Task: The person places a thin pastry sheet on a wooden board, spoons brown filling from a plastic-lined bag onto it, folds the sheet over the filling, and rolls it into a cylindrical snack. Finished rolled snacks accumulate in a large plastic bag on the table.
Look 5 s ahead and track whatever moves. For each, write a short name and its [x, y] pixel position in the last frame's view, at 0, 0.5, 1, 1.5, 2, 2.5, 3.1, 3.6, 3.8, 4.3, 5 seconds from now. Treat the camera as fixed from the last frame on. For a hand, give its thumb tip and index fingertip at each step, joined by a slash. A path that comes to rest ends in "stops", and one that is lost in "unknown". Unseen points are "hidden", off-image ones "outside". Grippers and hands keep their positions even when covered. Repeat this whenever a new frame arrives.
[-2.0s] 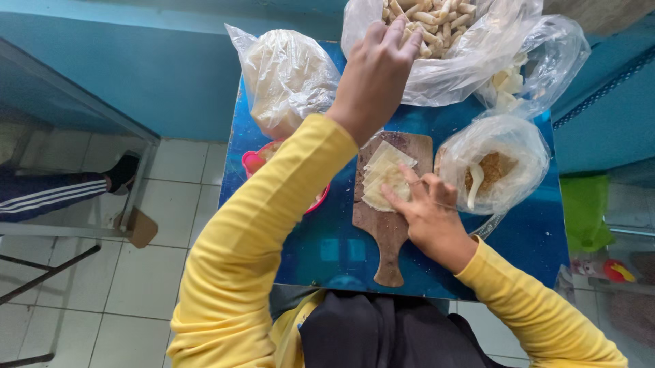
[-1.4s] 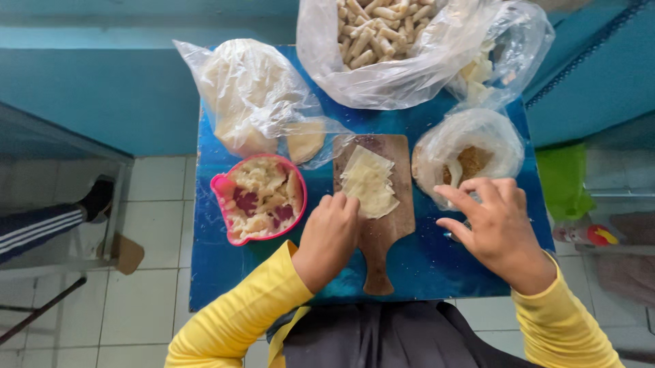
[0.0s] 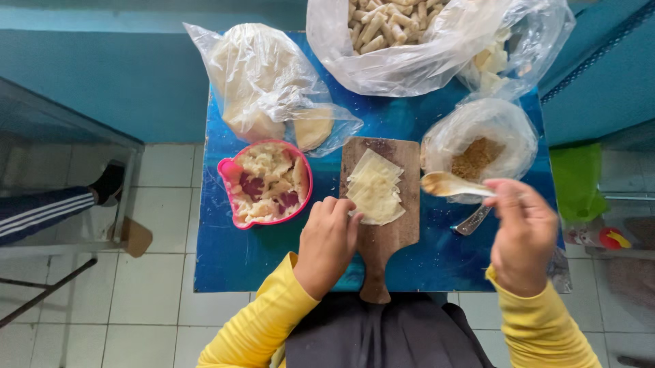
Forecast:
white plastic spoon: [454, 186] [392, 210] [499, 167] [480, 166] stops
left hand: [359, 215]/[353, 208] [358, 213]/[351, 209] [366, 213]/[368, 203] [377, 215]/[385, 196] [378, 225]/[388, 206] [372, 230]/[379, 221] [381, 235]/[378, 222] [373, 210]/[370, 210] stops
right hand: [505, 188]/[493, 184] [416, 231]/[410, 223] [518, 192]/[511, 187] [400, 221]/[408, 208] [403, 222]/[409, 214] [427, 216]/[414, 204] [395, 215]/[397, 212] [399, 224]/[394, 211] [401, 226]/[393, 215] [397, 225]/[393, 213] [393, 223]/[391, 211]

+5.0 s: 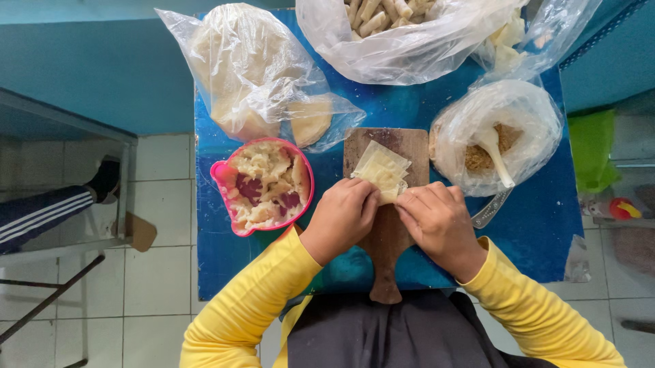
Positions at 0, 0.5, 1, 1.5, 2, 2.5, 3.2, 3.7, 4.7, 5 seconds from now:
thin pastry sheet: [385, 183] [385, 186] [386, 190] [385, 187] [385, 185] [387, 189] [385, 187] [385, 186] [387, 160] [398, 187]
left hand: [375, 196]/[373, 196] [376, 205]/[376, 204] [379, 203]/[376, 197] [372, 211]/[377, 203] [369, 207]/[380, 199] [371, 214]/[377, 203] [366, 208]/[374, 195] [368, 208]/[375, 192] [375, 181]/[375, 156] [387, 192]/[390, 178]
right hand: [400, 211]/[397, 199] [398, 213]/[399, 193] [397, 203]/[402, 198] [395, 208]/[389, 198] [397, 202]/[392, 197] [397, 204]/[395, 201] [395, 199]/[393, 191] [395, 195]/[391, 190] [403, 164]/[402, 149] [414, 180]/[404, 167]

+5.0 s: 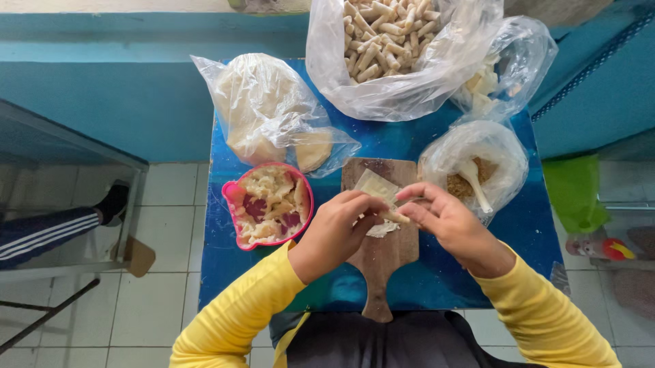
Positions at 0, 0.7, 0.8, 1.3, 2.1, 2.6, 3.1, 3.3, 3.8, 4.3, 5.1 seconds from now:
white plastic spoon: [475, 184] [476, 172] [481, 169] [481, 171] [438, 214] [393, 228] [500, 198] [488, 187] stops
left hand: [381, 219]/[384, 205] [356, 108]/[372, 65] [365, 155]/[372, 136] [355, 221]/[347, 214] [355, 226]/[354, 225] [363, 230]/[361, 227] [369, 230]/[371, 225] [371, 233]/[365, 221] [372, 234]/[369, 232] [378, 239]/[388, 214] [372, 238]/[381, 229]
right hand: [407, 209]/[398, 198] [484, 186]/[489, 175] [478, 181]/[485, 166] [477, 169]/[475, 164] [475, 210]/[463, 208] [412, 252]/[402, 242] [512, 208]/[513, 199] [473, 216]/[498, 195] [405, 232]/[406, 227] [400, 228]/[402, 211] [403, 233]/[393, 221]

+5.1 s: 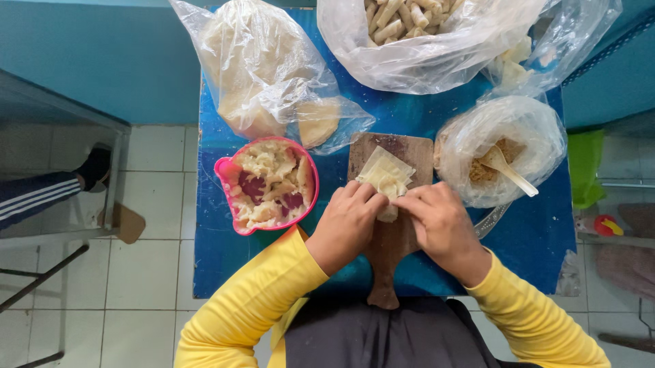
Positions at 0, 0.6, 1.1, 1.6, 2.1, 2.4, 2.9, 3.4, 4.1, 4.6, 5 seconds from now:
thin pastry sheet: [389, 191] [389, 183] stops
left hand: [375, 215]/[384, 206] [384, 199]/[379, 197] [370, 201]/[382, 193] [373, 203]/[376, 196] [364, 204]/[377, 195] [369, 207]/[379, 196] [362, 208]/[379, 193] [367, 204]/[380, 192] [375, 204]/[378, 198] [369, 200]/[376, 195] [369, 198]/[375, 194]
right hand: [407, 211]/[397, 199] [399, 199]/[402, 197] [400, 199]/[392, 189] [394, 192]/[393, 191] [398, 197]/[391, 191] [398, 207]/[390, 193] [402, 220]/[380, 199] [397, 222]/[377, 204] [404, 211]/[394, 196] [409, 212]/[385, 197] [406, 215]/[388, 199]

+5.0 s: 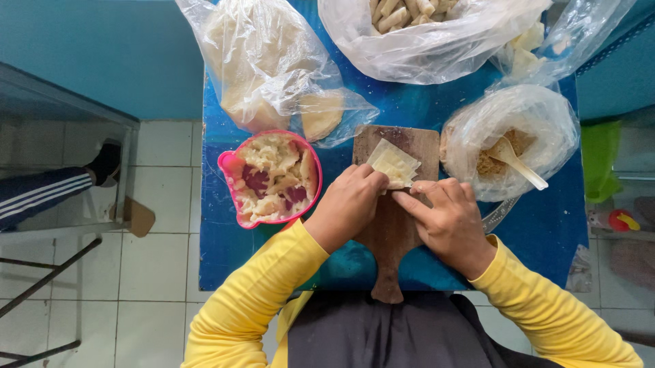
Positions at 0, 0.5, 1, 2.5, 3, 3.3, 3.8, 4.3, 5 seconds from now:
thin pastry sheet: [394, 174] [396, 174] [399, 172] [411, 173] [403, 169] [395, 163] stops
left hand: [374, 192]/[380, 187] [378, 190]/[382, 186] [380, 190]/[385, 185] [390, 191]/[393, 185] [396, 191]/[388, 186] [388, 188]/[388, 182] [386, 182]/[379, 181] [386, 192]/[381, 191] [383, 197]/[390, 183]
right hand: [412, 209]/[394, 193] [406, 204]/[397, 191] [403, 198]/[393, 188] [429, 200]/[421, 189] [417, 191]/[416, 176] [411, 185]/[402, 172] [416, 185]/[410, 176] [405, 192]/[404, 179] [403, 193]/[401, 182]

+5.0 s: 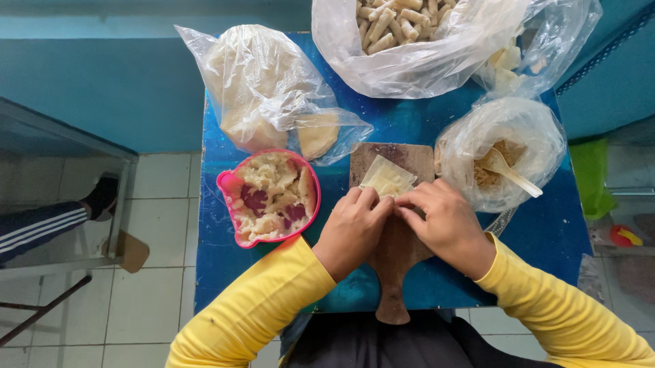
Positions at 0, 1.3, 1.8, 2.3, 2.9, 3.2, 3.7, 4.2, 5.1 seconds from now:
white plastic spoon: [510, 173] [510, 173] [510, 173] [510, 173] [510, 173] [510, 173] [510, 173] [510, 173] [518, 157]
thin pastry sheet: [390, 188] [384, 188] [382, 187] [381, 186] [382, 182] [382, 177] [390, 179] hidden hidden
left hand: [382, 218]/[387, 203] [368, 208]/[380, 202] [368, 205]/[375, 199] [367, 209]/[376, 199] [364, 203]/[373, 190] [359, 196]/[373, 163] [378, 194]/[388, 182] [388, 14]/outside [358, 195]/[350, 189]
right hand: [401, 212]/[399, 202] [392, 203]/[389, 199] [390, 203]/[388, 199] [390, 201]/[389, 196] [399, 195]/[387, 185] [397, 191]/[385, 176] [394, 184]/[388, 168] [489, 176]/[510, 158] [549, 145]/[538, 141]

